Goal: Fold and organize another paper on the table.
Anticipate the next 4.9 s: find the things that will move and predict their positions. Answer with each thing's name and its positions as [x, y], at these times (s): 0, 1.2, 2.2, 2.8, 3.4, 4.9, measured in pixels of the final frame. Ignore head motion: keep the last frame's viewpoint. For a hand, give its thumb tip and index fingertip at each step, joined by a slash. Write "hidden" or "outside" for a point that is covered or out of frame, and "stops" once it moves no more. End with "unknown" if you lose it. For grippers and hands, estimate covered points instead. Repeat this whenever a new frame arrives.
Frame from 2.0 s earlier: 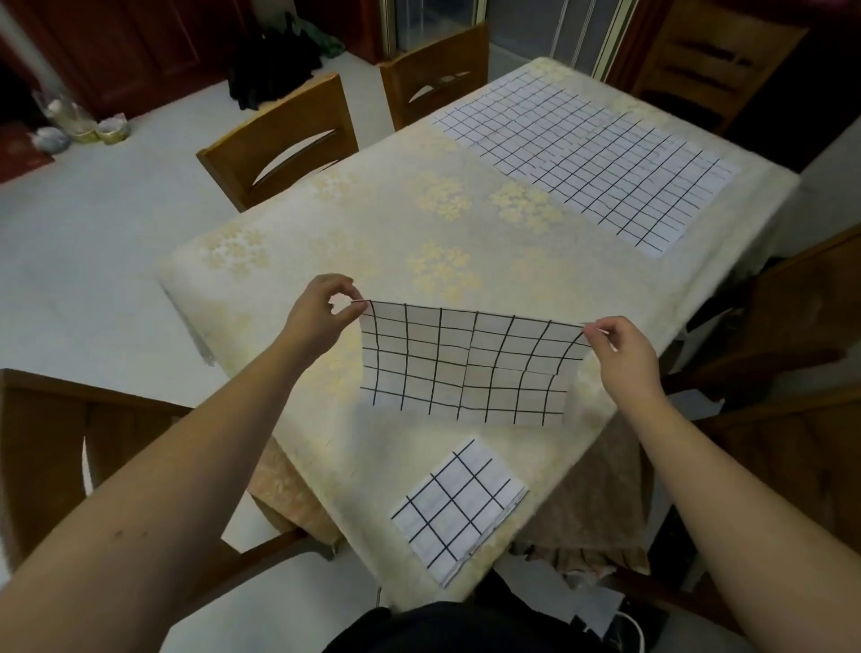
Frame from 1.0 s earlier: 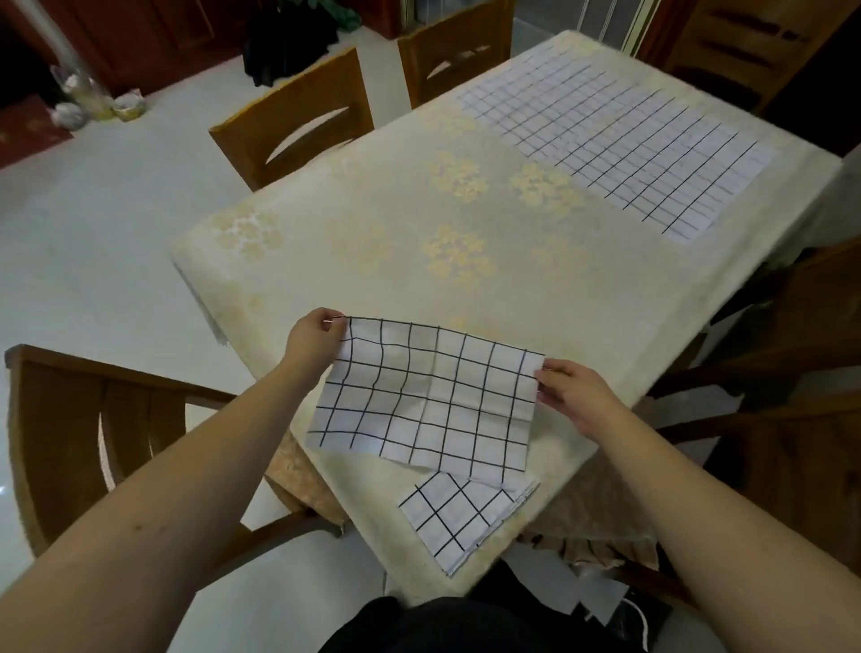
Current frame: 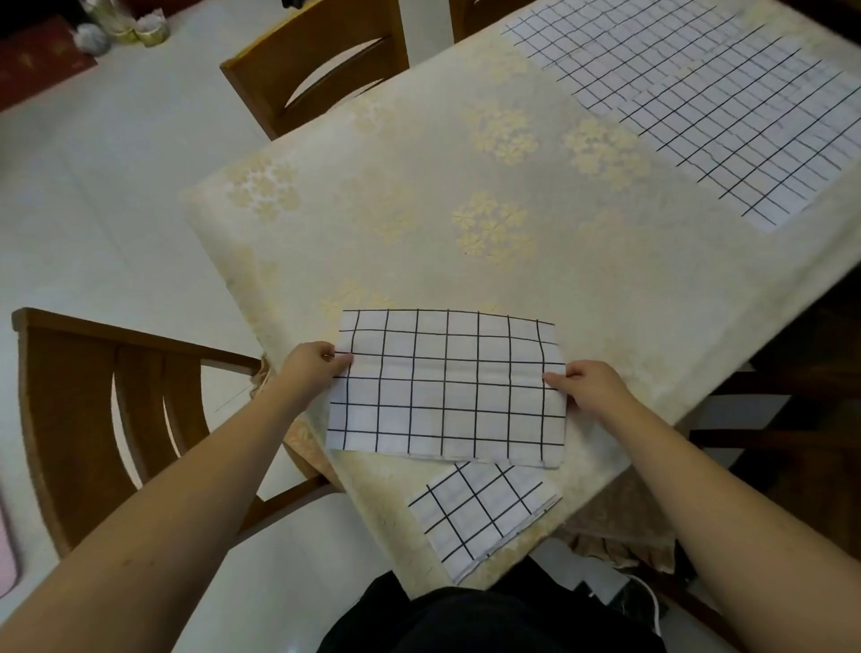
white grid-patterned paper: [445, 385] [437, 381] [436, 383] [437, 380] [468, 368] [495, 365]
left hand: [352, 355]/[337, 371] [338, 390]/[340, 396] [335, 394]/[336, 402] [334, 403]/[339, 411] [429, 343]/[428, 354] [449, 381]/[429, 355]
right hand: [541, 377]/[557, 391] [435, 375]/[460, 329] [499, 370]/[517, 333] [404, 365]/[417, 317] [471, 292]/[449, 307] [526, 315]/[538, 292]

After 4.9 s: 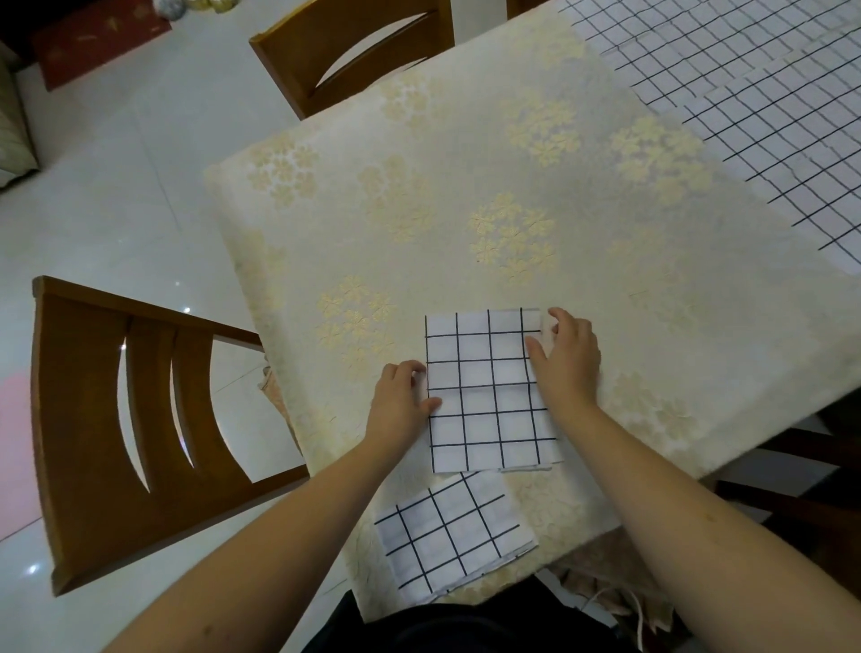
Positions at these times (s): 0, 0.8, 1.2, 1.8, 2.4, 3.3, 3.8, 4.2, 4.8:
white grid-patterned paper: [490, 389] [490, 392] [496, 389] [486, 384] [470, 378] [448, 431] [438, 458] [441, 471] [455, 518]
left hand: [437, 398]/[422, 368] [437, 398]/[419, 372] [436, 376]/[432, 380] [427, 370]/[418, 355] [416, 356]/[437, 350] [364, 393]/[371, 401] [354, 484]/[355, 456] [356, 512]/[351, 491] [387, 563]/[387, 562]
right hand: [532, 339]/[550, 315] [482, 335]/[482, 298] [563, 360]/[567, 349] [542, 366]/[555, 360] [548, 367]/[544, 353] [517, 423]/[510, 427] [487, 479]/[481, 474] [486, 501]/[488, 496] [503, 516]/[510, 508]

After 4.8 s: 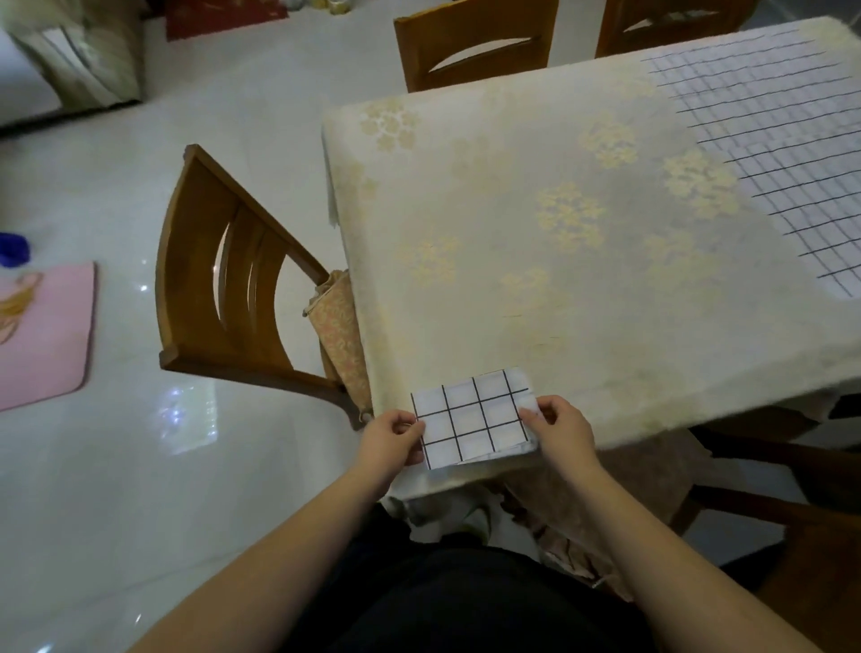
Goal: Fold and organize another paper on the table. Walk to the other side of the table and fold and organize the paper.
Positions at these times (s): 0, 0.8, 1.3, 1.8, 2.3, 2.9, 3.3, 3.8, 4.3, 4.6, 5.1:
left hand: [420, 422]/[418, 424] [426, 412]/[413, 403] [466, 432]/[449, 391] [450, 444]/[422, 379] [392, 447]/[363, 403] [27, 563]/[61, 490] outside outside outside outside [44, 67]/[90, 74]
right hand: [522, 409]/[527, 410] [539, 392]/[545, 385] [473, 425]/[480, 394] [496, 414]/[513, 373] [412, 422]/[416, 378] [109, 527]/[152, 481] outside/[14, 445] [10, 352]/[37, 318] [10, 229]/[38, 206] outside/[34, 163] [71, 82]/[122, 93]

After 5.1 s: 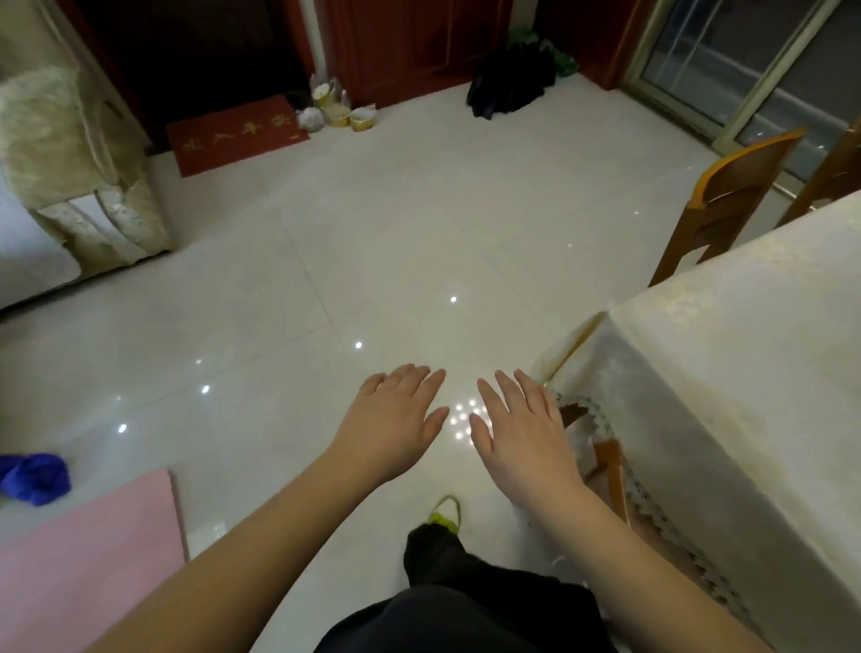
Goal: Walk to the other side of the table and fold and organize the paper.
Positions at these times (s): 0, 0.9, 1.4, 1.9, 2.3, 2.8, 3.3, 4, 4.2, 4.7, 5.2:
left hand: [444, 407]/[436, 372] [513, 87]/[518, 76] [587, 48]/[601, 40] [695, 30]/[707, 26] [742, 18]/[757, 15] [790, 13]/[811, 15] outside outside outside outside outside
right hand: [473, 415]/[481, 388] [532, 101]/[549, 94] [613, 64]/[629, 64] [719, 46]/[729, 53] [750, 41]/[759, 52] [804, 34]/[817, 49] outside outside outside outside outside

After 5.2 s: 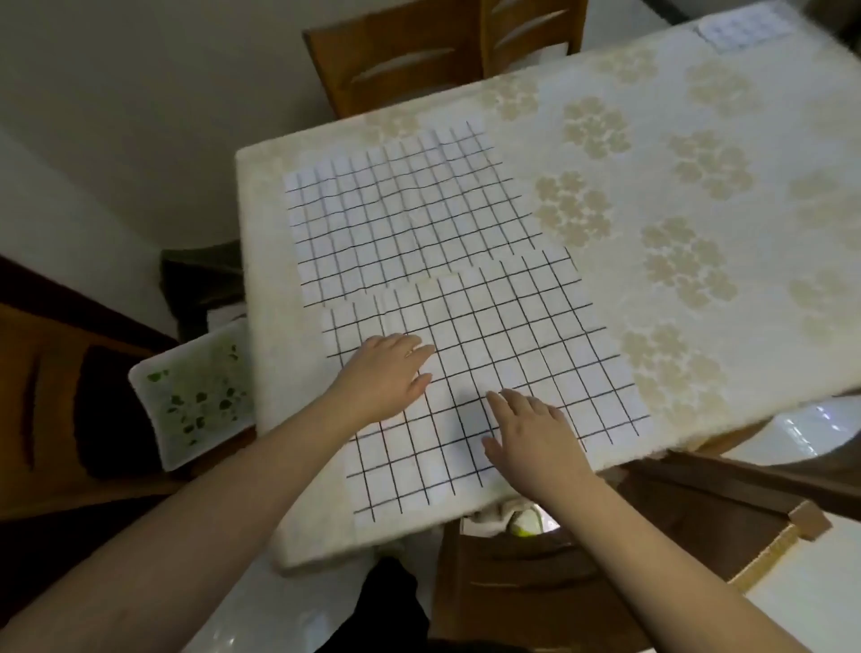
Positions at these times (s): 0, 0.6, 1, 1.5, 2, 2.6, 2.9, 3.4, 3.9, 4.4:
white grid-patterned paper: [478, 377] [478, 377] [468, 384] [473, 370] [445, 359] [420, 315] [410, 360] [407, 370] [409, 374] [419, 409]
left hand: [429, 371]/[432, 338] [445, 329]/[467, 321] [455, 323]/[463, 317] [452, 314]/[457, 312] [441, 255]/[449, 250] [339, 267]/[347, 267] [317, 344]/[325, 343] [311, 342]/[313, 335] [308, 337]/[311, 326] [378, 399]/[375, 396]
right hand: [483, 433]/[491, 386] [481, 419]/[501, 401] [492, 414]/[501, 413] [497, 410]/[503, 415] [552, 381]/[546, 344] [479, 426]/[460, 392] [438, 498]/[423, 460] [379, 426]/[401, 387] [382, 415]/[411, 382] [442, 386]/[445, 378]

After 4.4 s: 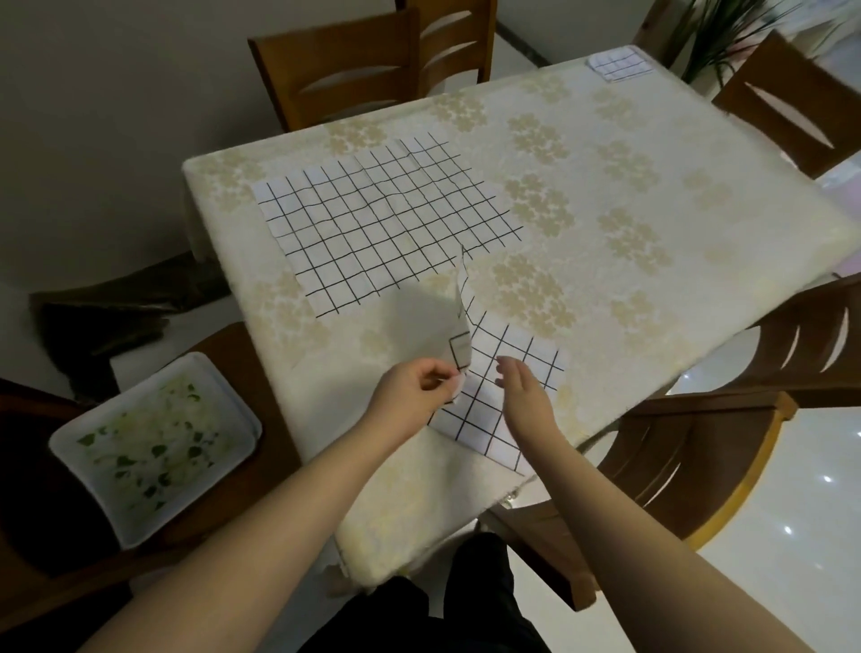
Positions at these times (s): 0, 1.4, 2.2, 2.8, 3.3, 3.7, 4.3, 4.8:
white grid-patterned paper: [492, 384] [504, 387] [500, 385] [504, 383] [494, 406] [486, 415] [480, 414] [481, 407]
left hand: [457, 381]/[458, 377] [475, 420]/[471, 377] [464, 334]/[459, 327] [489, 326]/[482, 313] [462, 356]/[470, 355] [420, 392]/[446, 398] [456, 385]/[459, 359] [453, 372]/[454, 358]
right hand: [507, 360]/[495, 357] [499, 405]/[505, 377] [510, 431]/[511, 401] [506, 440]/[504, 406] [566, 433]/[557, 422] [561, 424]/[545, 413] [506, 401]/[519, 386] [519, 407]/[527, 395]

